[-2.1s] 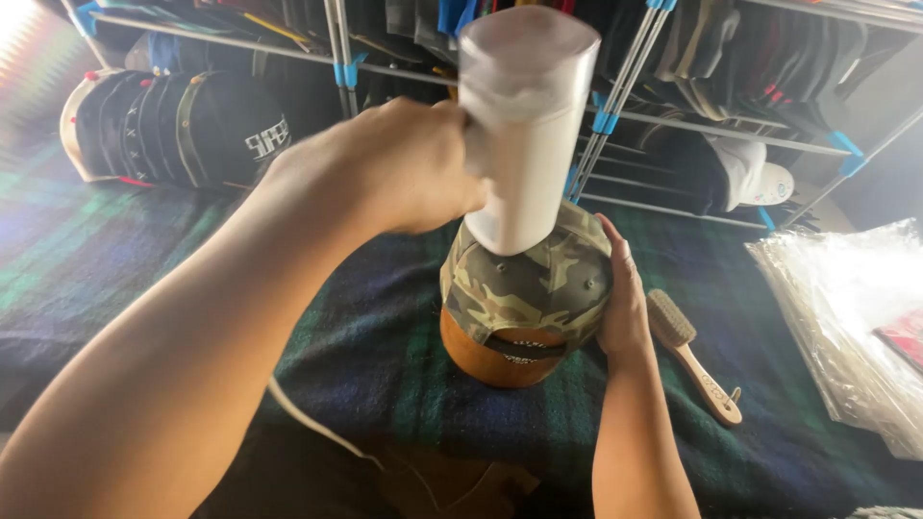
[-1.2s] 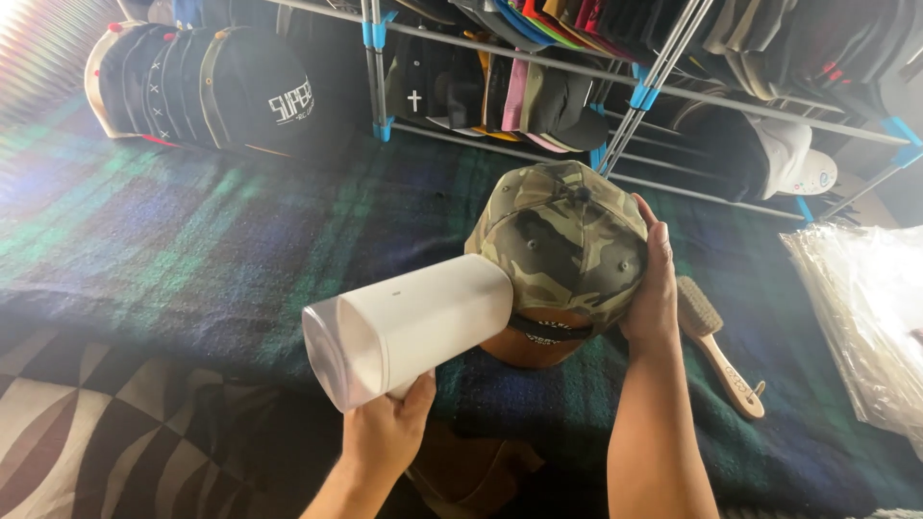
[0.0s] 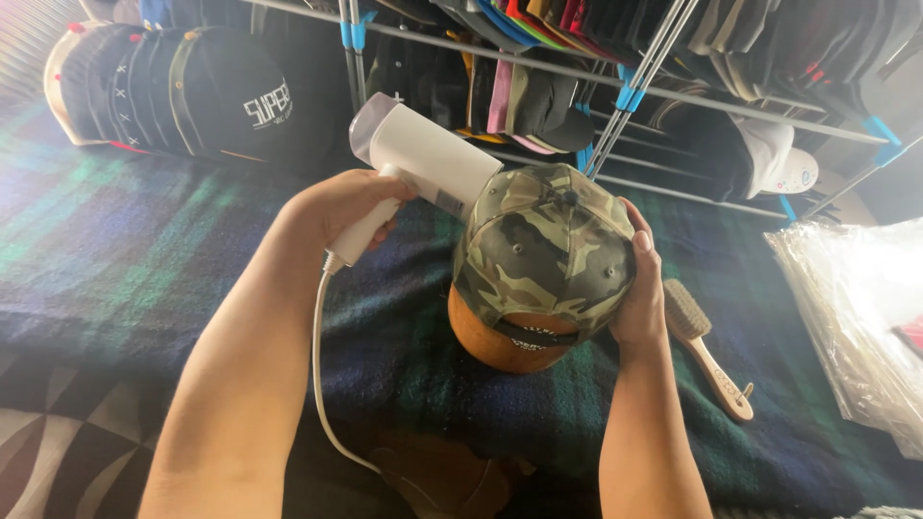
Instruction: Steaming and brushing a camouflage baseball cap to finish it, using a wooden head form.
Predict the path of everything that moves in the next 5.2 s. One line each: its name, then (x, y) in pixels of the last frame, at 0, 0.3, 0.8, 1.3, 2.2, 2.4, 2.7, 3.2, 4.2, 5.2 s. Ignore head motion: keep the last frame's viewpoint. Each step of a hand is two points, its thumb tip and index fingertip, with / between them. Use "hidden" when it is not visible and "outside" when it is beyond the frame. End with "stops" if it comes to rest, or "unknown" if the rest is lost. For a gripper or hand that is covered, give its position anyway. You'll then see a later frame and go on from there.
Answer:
white handheld garment steamer: (418, 166) (388, 112) (515, 102) (474, 141) (382, 286) (384, 203) (414, 164) (413, 186) (606, 150) (735, 295)
left hand: (408, 195)/(402, 208) (397, 167)/(369, 149) (465, 151)/(453, 127) (431, 201)/(412, 170) (404, 325)/(392, 353) (384, 246)/(378, 247) (409, 200)/(401, 213) (472, 275)/(445, 231) (513, 332)/(449, 254) (515, 322)/(445, 250)
right hand: (645, 235)/(624, 197) (641, 236)/(622, 196) (641, 239)/(619, 196) (637, 232)/(618, 197) (645, 238)/(625, 198) (644, 236)/(626, 197) (645, 233)/(628, 193) (501, 356)/(522, 258) (626, 183)/(642, 182) (683, 361)/(727, 352)

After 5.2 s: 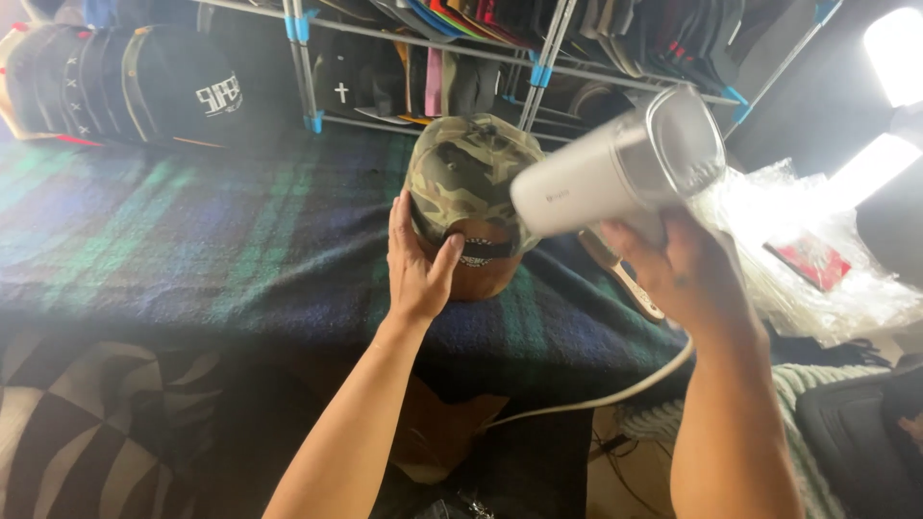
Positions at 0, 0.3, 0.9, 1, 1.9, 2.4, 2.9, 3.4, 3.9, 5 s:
white handheld garment steamer: (617, 173) (581, 88) (618, 220) (623, 228) (614, 196) (624, 214) (585, 283) (618, 211) (640, 190) (611, 142)
right hand: (587, 226)/(622, 226) (592, 110)/(611, 113) (623, 233)/(606, 249) (621, 244)/(609, 253) (621, 202)/(596, 228) (627, 230)/(609, 243) (574, 307)/(567, 309) (620, 224)/(591, 237) (643, 204)/(632, 220) (616, 150)/(616, 182)

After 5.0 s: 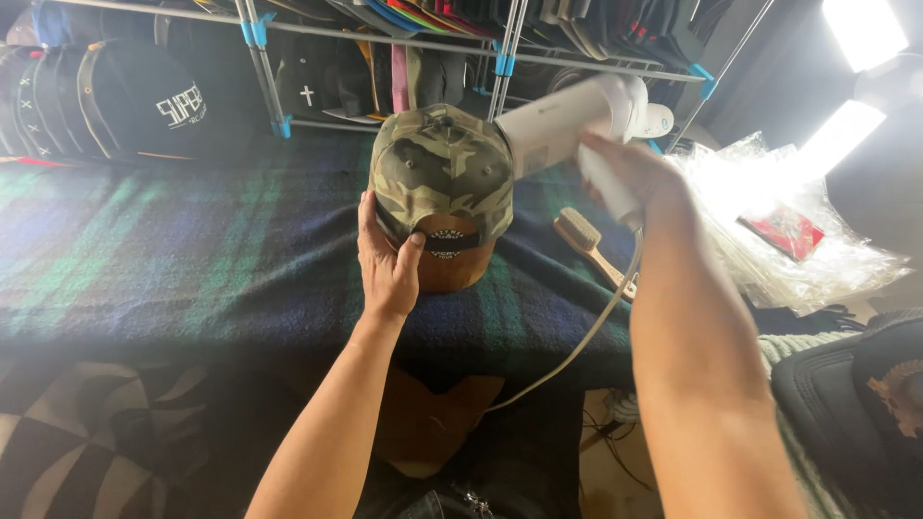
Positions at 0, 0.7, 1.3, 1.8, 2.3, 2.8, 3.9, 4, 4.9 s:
white handheld garment steamer: (574, 127) (562, 255) (572, 238) (568, 181) (589, 173) (556, 80) (558, 262) (563, 255) (563, 180)
right hand: (579, 135)/(582, 166) (553, 270)/(542, 281) (561, 259)/(556, 271) (576, 185)/(555, 216) (584, 200)/(588, 215) (561, 86)/(577, 119) (543, 284)/(538, 304) (551, 275)/(542, 290) (562, 180)/(559, 215)

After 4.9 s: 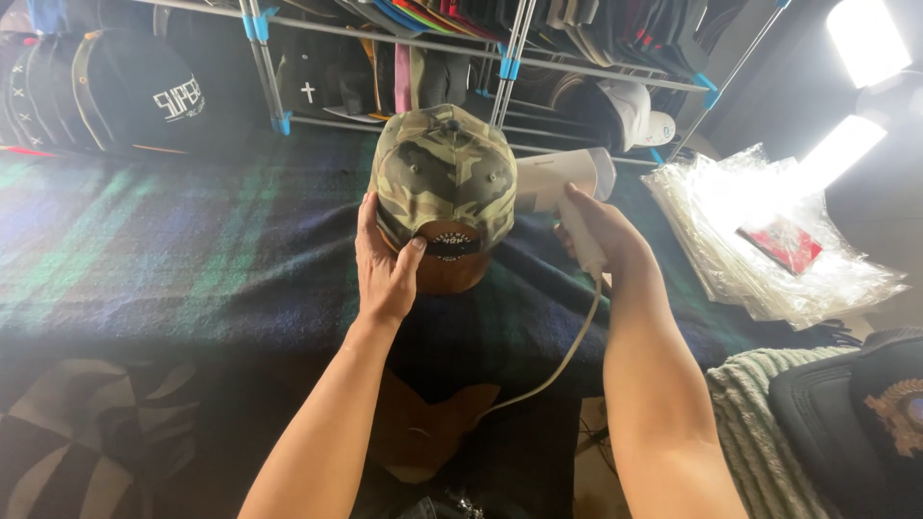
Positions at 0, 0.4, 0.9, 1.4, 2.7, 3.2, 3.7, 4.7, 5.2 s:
white handheld garment steamer: (565, 185) (590, 145) (576, 142) (598, 117) (442, 204) (346, 280) (543, 171) (582, 227) (608, 160)
left hand: (424, 240)/(369, 191) (428, 237)/(373, 187) (424, 237)/(370, 189) (423, 237)/(376, 192) (370, 233)/(362, 192) (339, 239)/(348, 210) (381, 224)/(367, 190) (432, 240)/(369, 189) (425, 240)/(368, 191)
right hand: (565, 184)/(560, 220) (592, 174)/(600, 193) (581, 150)/(580, 181) (602, 151)/(609, 174) (453, 263)/(488, 194) (391, 310)/(398, 251) (524, 230)/(556, 223) (581, 239)/(563, 262) (607, 174)/(604, 204)

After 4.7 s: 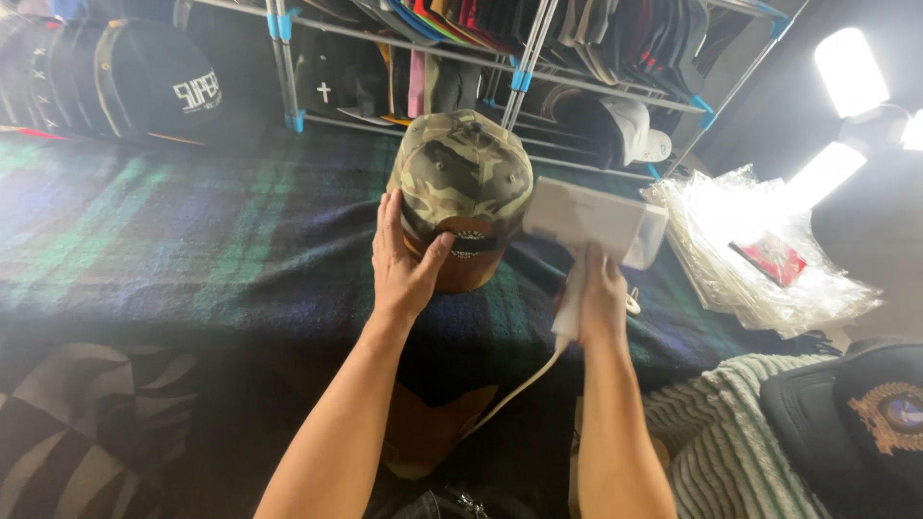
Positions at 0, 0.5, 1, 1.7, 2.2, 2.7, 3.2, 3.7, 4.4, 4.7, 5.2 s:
white handheld garment steamer: (594, 231) (627, 168) (588, 97) (592, 239) (578, 202) (671, 190) (265, 189) (159, 155) (188, 182) stops
camouflage baseball cap: (461, 179) (461, 179) (461, 179) (461, 179) (461, 179) (461, 179) (461, 179) (461, 179) (461, 179) (461, 179) (469, 162)
left hand: (453, 237)/(394, 186) (447, 236)/(393, 188) (444, 235)/(399, 192) (442, 231)/(391, 186) (442, 233)/(394, 188) (434, 272)/(389, 229) (345, 298)/(300, 235) (230, 208)/(188, 198) (240, 224)/(201, 227) (340, 167)/(313, 164) (393, 163)/(388, 155)
right hand: (594, 242)/(574, 264) (624, 181)/(618, 209) (592, 106)/(602, 144) (600, 254)/(576, 273) (590, 204)/(565, 231) (657, 224)/(632, 229) (347, 267)/(348, 231) (524, 266)/(516, 265) (529, 266)/(524, 264) (541, 204)/(541, 202) (538, 179)/(534, 172)

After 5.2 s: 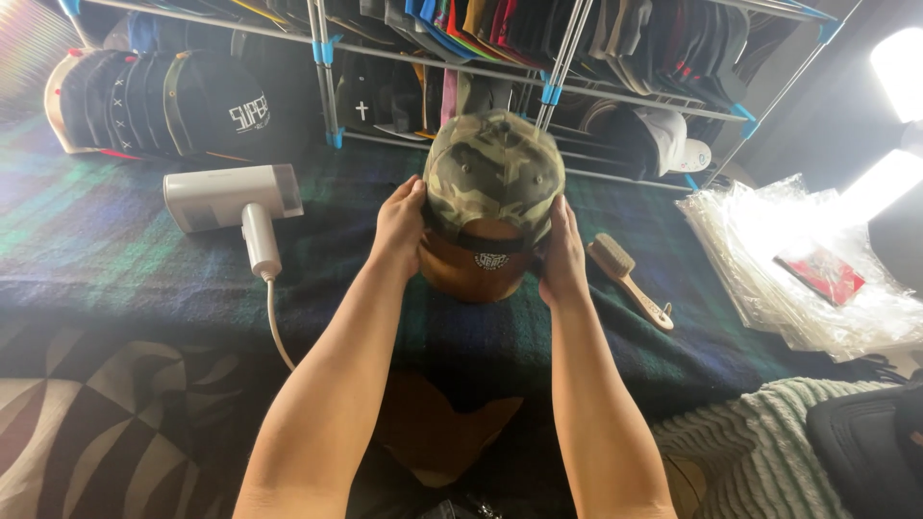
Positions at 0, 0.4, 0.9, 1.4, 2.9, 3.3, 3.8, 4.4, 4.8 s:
camouflage baseball cap: (493, 179) (516, 122) (551, 188) (657, 114) (482, 219) (491, 224) stops
left hand: (420, 180)/(415, 173) (425, 132)/(410, 98) (626, 225)/(619, 249) (533, 134)/(449, 48) (399, 228)/(403, 189) (418, 163)/(444, 179) (414, 244)/(410, 228) (418, 246)/(393, 204) (347, 211)/(337, 188)
right hand: (562, 196)/(559, 188) (570, 180)/(582, 144) (505, 162)/(527, 7) (690, 59)/outside (590, 232)/(589, 207) (575, 204)/(568, 192) (549, 253)/(559, 228) (557, 244)/(565, 218) (585, 259)/(581, 242)

